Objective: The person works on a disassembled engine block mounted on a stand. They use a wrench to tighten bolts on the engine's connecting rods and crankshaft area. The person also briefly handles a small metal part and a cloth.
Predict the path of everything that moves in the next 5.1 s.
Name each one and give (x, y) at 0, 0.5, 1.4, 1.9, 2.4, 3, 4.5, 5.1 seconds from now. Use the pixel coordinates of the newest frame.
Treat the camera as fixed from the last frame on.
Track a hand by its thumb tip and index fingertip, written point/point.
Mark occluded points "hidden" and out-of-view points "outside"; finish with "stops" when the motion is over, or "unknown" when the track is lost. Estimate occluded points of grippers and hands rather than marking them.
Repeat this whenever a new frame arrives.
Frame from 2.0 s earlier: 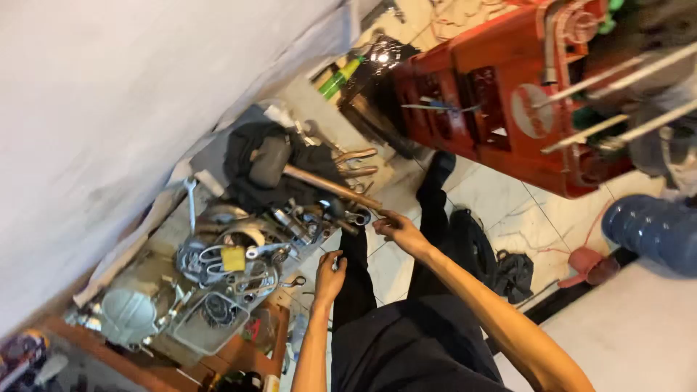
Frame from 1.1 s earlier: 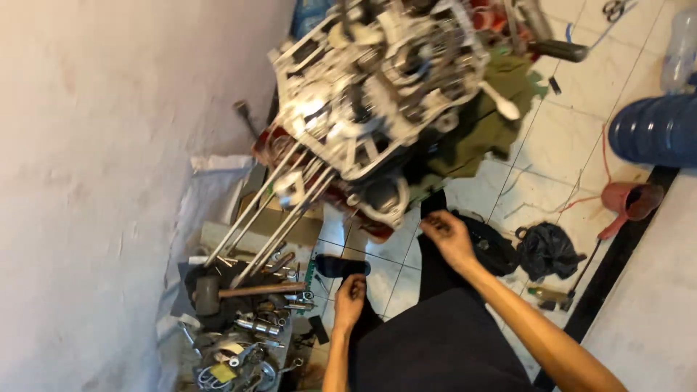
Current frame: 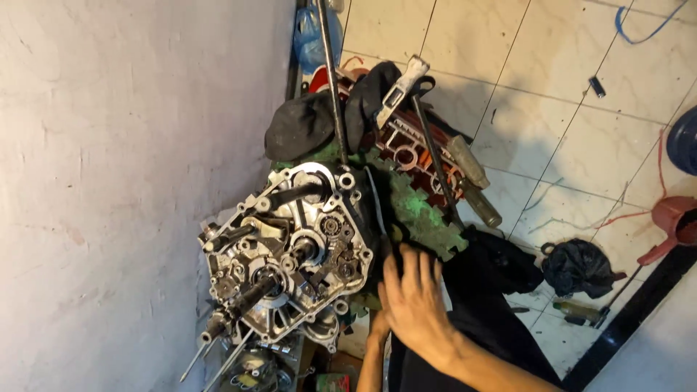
olive green cloth: hidden (512, 290) (459, 133) (445, 127) (443, 130) (409, 188) hidden hidden
silver metal lever: hidden (526, 254) (492, 101) (463, 92) (458, 84) (397, 138) hidden hidden
short dark open-end wrench: hidden hidden hidden hidden hidden (404, 294) (284, 374) (280, 354)
left hand: (397, 289)/(400, 277) (392, 273)/(387, 267) (423, 188)/(377, 167) (400, 213)/(390, 208) (418, 269)/(401, 238) (425, 326)/(420, 312) (219, 382)/(211, 370) (205, 365)/(194, 351)
right hand: (381, 286)/(390, 254) (542, 314)/(549, 277) (479, 145)/(493, 111) (459, 145)/(472, 107) (447, 161)/(450, 117) (398, 207)/(377, 168) (297, 390)/(295, 375) (282, 363)/(280, 350)

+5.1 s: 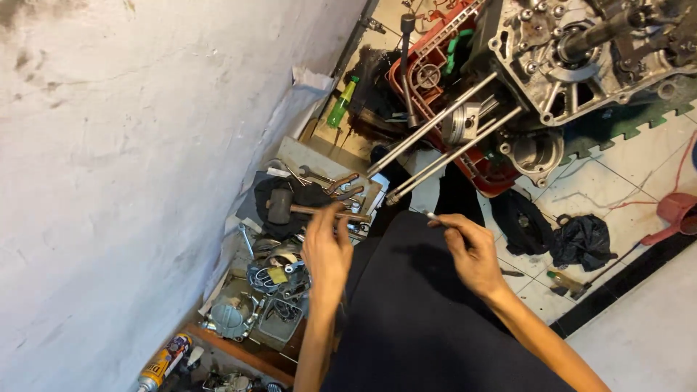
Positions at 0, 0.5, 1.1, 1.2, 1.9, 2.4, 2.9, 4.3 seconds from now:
short dark open-end wrench: (438, 220) (412, 199) (412, 197) (407, 202) (407, 202) (408, 205) (406, 204) (392, 307)
left hand: (340, 220)/(335, 200) (395, 199)/(386, 184) (391, 199)/(386, 185) (388, 200)/(384, 185) (391, 200)/(388, 182) (394, 207)/(390, 184) (396, 207)/(387, 185) (393, 325)/(389, 325)
right hand: (443, 227)/(433, 217) (411, 198)/(406, 199) (415, 197)/(414, 201) (417, 206)/(417, 209) (418, 231)/(410, 198) (414, 222)/(408, 199) (417, 223)/(414, 200) (437, 246)/(435, 244)

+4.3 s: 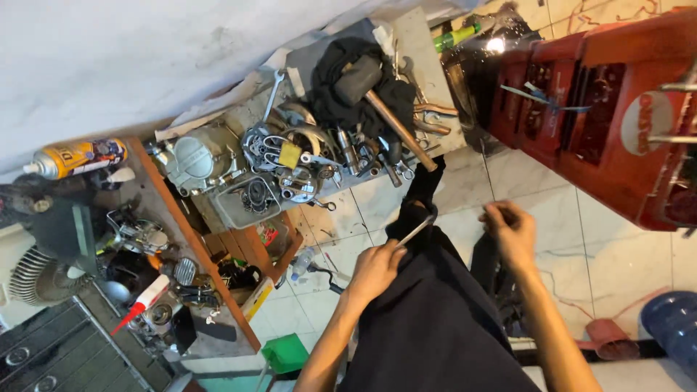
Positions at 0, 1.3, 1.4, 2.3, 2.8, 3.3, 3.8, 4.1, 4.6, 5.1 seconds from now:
short dark open-end wrench: (414, 233) (318, 276) (324, 260) (314, 259) (328, 280) (315, 259) (303, 240) (360, 216) (535, 146) (576, 122)
long silver combination wrench: (271, 98) (271, 98) (271, 98) (271, 98) (347, 68) (345, 47) (368, 152) (472, 168) (525, 162) (570, 171)
left hand: (405, 248)/(397, 248) (323, 265)/(323, 269) (327, 261)/(327, 270) (315, 255)/(317, 261) (330, 274)/(334, 278) (316, 254)/(322, 258) (309, 240)/(307, 240) (375, 215)/(372, 211) (572, 137)/(571, 127) (617, 122)/(619, 111)
right hand: (487, 208)/(484, 207) (411, 170)/(409, 170) (397, 176)/(395, 173) (324, 85)/(324, 76) (346, 54)/(334, 55) (344, 67)/(341, 58) (354, 134)/(353, 138) (479, 172)/(479, 144) (567, 151)/(580, 126) (618, 154)/(601, 136)

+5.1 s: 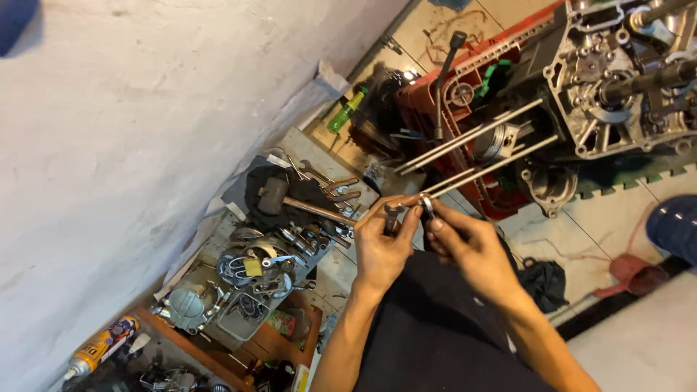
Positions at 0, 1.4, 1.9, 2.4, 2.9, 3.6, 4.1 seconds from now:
short dark open-end wrench: (391, 220) (381, 223) (381, 215) (383, 219) (393, 210) (393, 207) (391, 195)
long silver combination wrench: (429, 213) (446, 140) (507, 103) (475, 245) (457, 248) (494, 188) (573, 179)
left hand: (418, 212)/(417, 201) (396, 212)/(396, 202) (394, 206)/(396, 206) (400, 210)/(402, 198) (392, 215)/(404, 195) (403, 205)/(403, 206) (411, 198)/(404, 189)
right hand: (435, 226)/(424, 205) (395, 139)/(393, 145) (432, 106)/(439, 121) (487, 272)/(482, 257) (452, 275)/(454, 268) (449, 200)/(450, 191) (517, 180)/(508, 183)

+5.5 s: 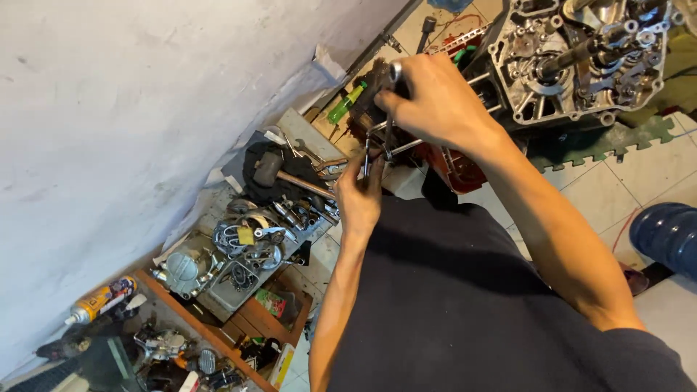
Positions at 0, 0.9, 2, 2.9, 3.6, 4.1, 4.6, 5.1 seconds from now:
short dark open-end wrench: (366, 163) (377, 169) (373, 170) (364, 160) (365, 171) (361, 187) (364, 190) (377, 179)
long silver combination wrench: (392, 109) (434, 177) (400, 164) (404, 164) (455, 179) (465, 187) (412, 200) (446, 178)
left hand: (382, 159)/(374, 144) (389, 161)/(387, 153) (384, 166)/(385, 156) (384, 160)/(383, 155) (371, 166)/(373, 153) (368, 181)/(366, 177) (383, 193)/(371, 178) (384, 178)/(374, 157)
right hand: (388, 98)/(397, 103) (424, 185)/(427, 177) (401, 174)/(397, 149) (403, 170)/(391, 150) (438, 170)/(437, 161) (445, 175)/(439, 176) (401, 199)/(409, 199) (428, 165)/(421, 172)

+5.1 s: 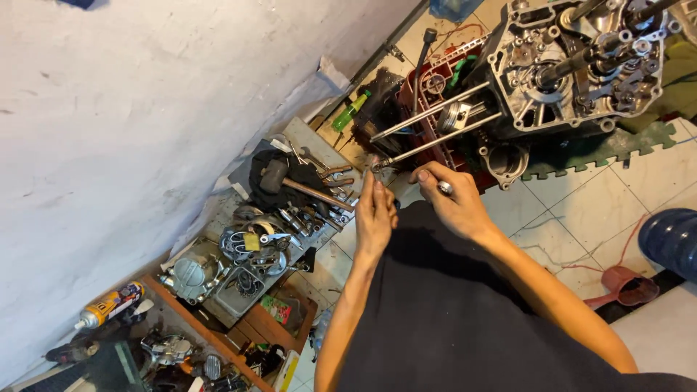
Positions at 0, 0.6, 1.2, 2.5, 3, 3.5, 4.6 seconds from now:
short dark open-end wrench: (372, 187) (370, 184) (377, 182) (382, 184) (386, 182) stops
long silver combination wrench: (438, 184) (437, 184) (432, 180) (409, 164) (413, 165) (410, 164) (436, 198)
left hand: (379, 186)/(370, 166) (380, 180)/(375, 166) (386, 180)/(376, 154) (394, 186)/(375, 160) (392, 186)/(382, 163) (389, 185)/(380, 158) (400, 184)/(397, 160)
right hand: (420, 172)/(414, 179) (417, 175)/(413, 183) (413, 172)/(413, 183) (392, 162)/(389, 158) (392, 161)/(396, 167) (391, 160)/(394, 162) (448, 221)/(441, 203)

